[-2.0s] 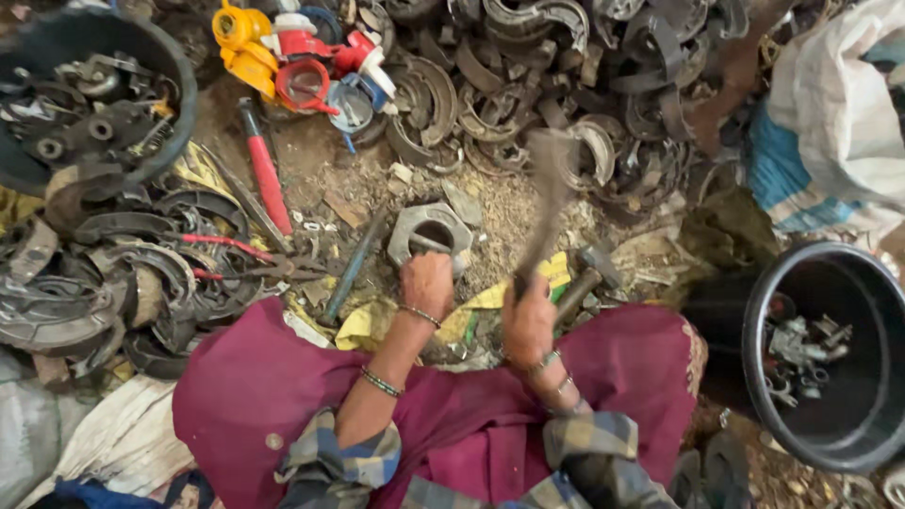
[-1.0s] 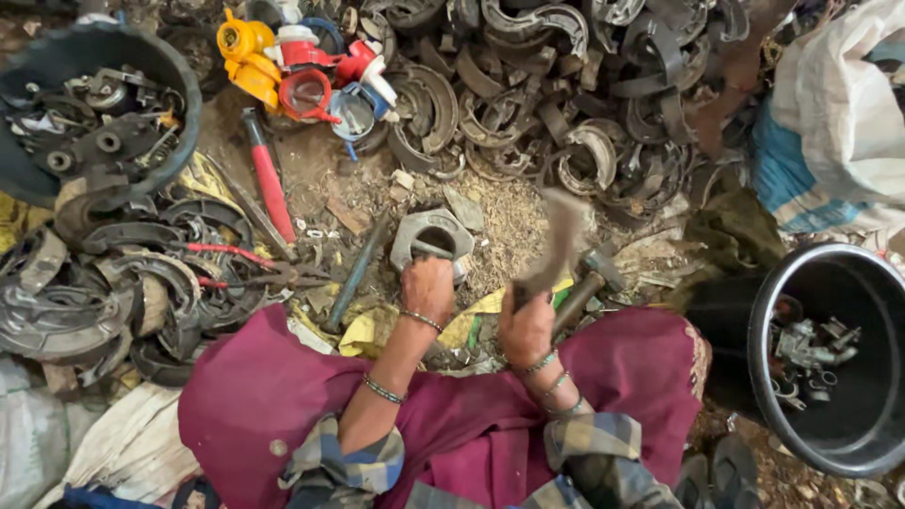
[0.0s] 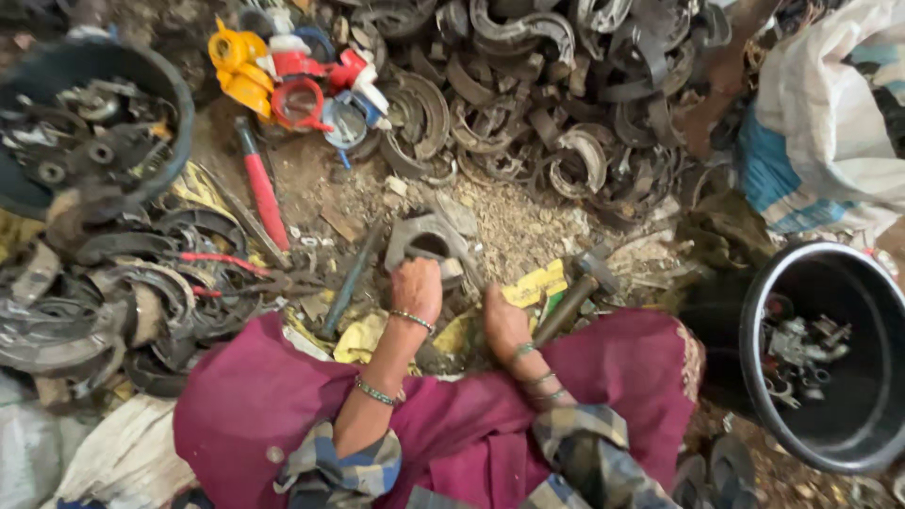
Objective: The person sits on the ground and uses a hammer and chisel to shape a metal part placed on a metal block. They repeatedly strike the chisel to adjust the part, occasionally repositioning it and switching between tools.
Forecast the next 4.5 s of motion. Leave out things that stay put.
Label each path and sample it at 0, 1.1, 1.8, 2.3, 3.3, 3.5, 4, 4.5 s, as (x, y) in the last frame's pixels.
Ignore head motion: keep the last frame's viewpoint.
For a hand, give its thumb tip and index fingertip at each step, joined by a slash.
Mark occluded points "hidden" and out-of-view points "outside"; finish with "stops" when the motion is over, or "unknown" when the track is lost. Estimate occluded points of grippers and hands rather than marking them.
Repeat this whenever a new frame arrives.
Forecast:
curved machete blade with dark handle: (468, 266) (465, 264) (502, 271) (506, 274) (500, 273) (501, 273) (501, 276) (474, 257)
curved metal brake shoe: (436, 267) (436, 270) (441, 254) (400, 214) (410, 209) (416, 208) (430, 212) (425, 219)
left hand: (434, 271)/(432, 279) (434, 276)/(433, 282) (457, 256)/(442, 239) (410, 218)/(383, 196) (390, 208)/(388, 202) (413, 203)/(407, 205) (431, 209)/(426, 211) (426, 223)/(423, 223)
right hand: (490, 300)/(493, 292) (493, 312)/(497, 302) (486, 299)/(493, 299) (487, 298)/(489, 295) (483, 292)/(490, 288) (484, 291)/(491, 288) (490, 301)/(495, 288) (475, 318)/(486, 288)

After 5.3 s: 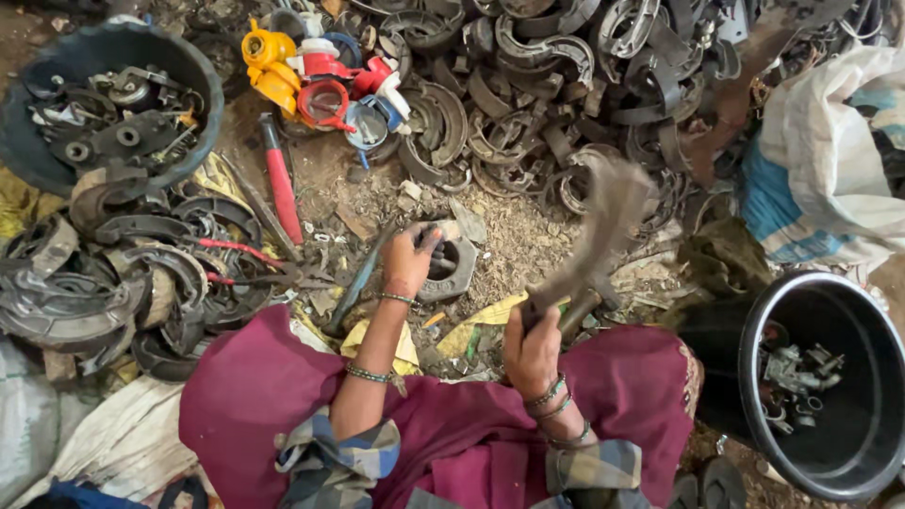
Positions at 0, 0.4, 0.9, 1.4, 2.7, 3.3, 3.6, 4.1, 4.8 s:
curved machete blade with dark handle: (580, 262) (534, 243) (523, 251) (553, 258) (534, 252) (510, 235) (477, 257) (476, 258) (566, 222)
right hand: (510, 316)/(526, 306) (508, 319)/(529, 296) (497, 323)/(512, 305) (505, 318)/(515, 305) (498, 309)/(511, 305) (498, 305)/(512, 292) (492, 295)/(499, 289) (496, 302)/(502, 294) (527, 298)/(543, 289)

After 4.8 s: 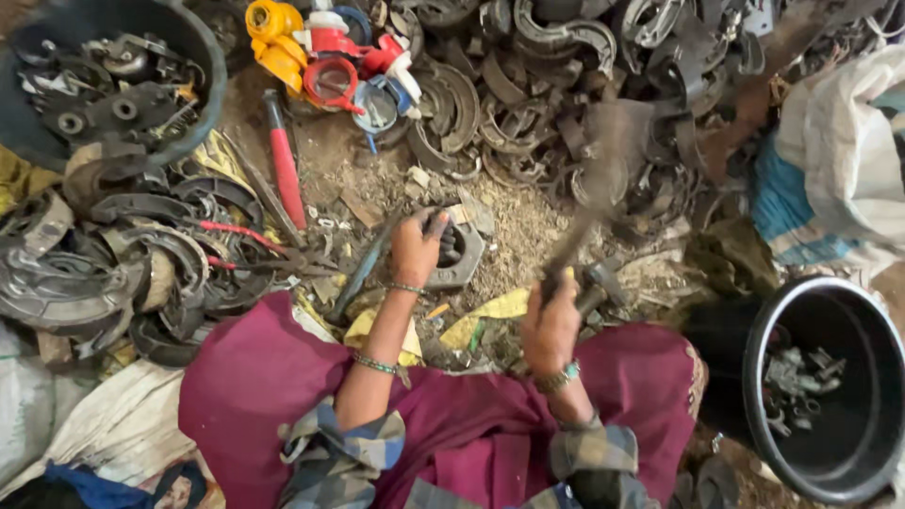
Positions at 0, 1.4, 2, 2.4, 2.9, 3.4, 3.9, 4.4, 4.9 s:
curved machete blade with dark handle: (580, 226) (549, 256) (546, 238) (507, 258) (521, 264) (497, 275) stops
curved metal brake shoe: (444, 216) (448, 231) (444, 222) (450, 232) (448, 224) (450, 213) (524, 267) (524, 267) (515, 264)
left hand: (447, 220)/(444, 220) (448, 228)/(440, 226) (449, 227)/(443, 234) (458, 230)/(445, 237) (445, 224)/(434, 231) (445, 212)/(444, 212) (502, 275)/(505, 266) (516, 295)/(514, 280) (508, 277)/(504, 268)
right hand: (537, 301)/(554, 292) (526, 303)/(544, 289) (524, 301)/(535, 286) (506, 305)/(518, 296) (505, 317)/(512, 304) (503, 300)/(513, 302) (560, 278)/(561, 255) (540, 280)/(544, 271) (540, 273)/(542, 266)

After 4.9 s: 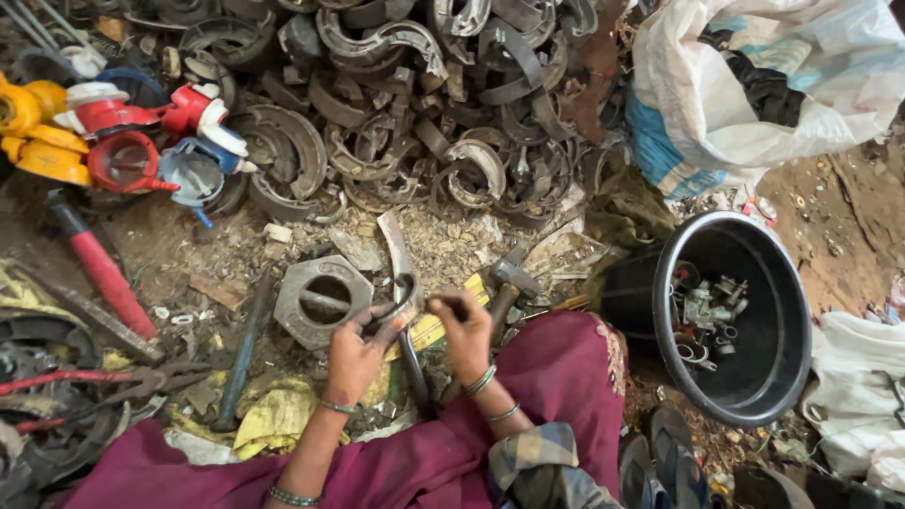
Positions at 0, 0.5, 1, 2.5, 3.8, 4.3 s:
curved machete blade with dark handle: (404, 311) (404, 311) (404, 311) (403, 326) (389, 303) (386, 287)
curved metal brake shoe: (404, 304) (394, 311) (396, 313) (321, 281) (328, 286) (331, 283)
left hand: (400, 322)/(396, 310) (384, 312)/(387, 309) (388, 319)/(386, 311) (311, 287)/(313, 281) (325, 284)/(326, 282) (329, 285)/(324, 285)
right hand: (434, 304)/(435, 296) (438, 302)/(440, 284) (404, 317)/(413, 289) (402, 351)/(403, 341) (392, 345)/(403, 330) (392, 343)/(407, 332)

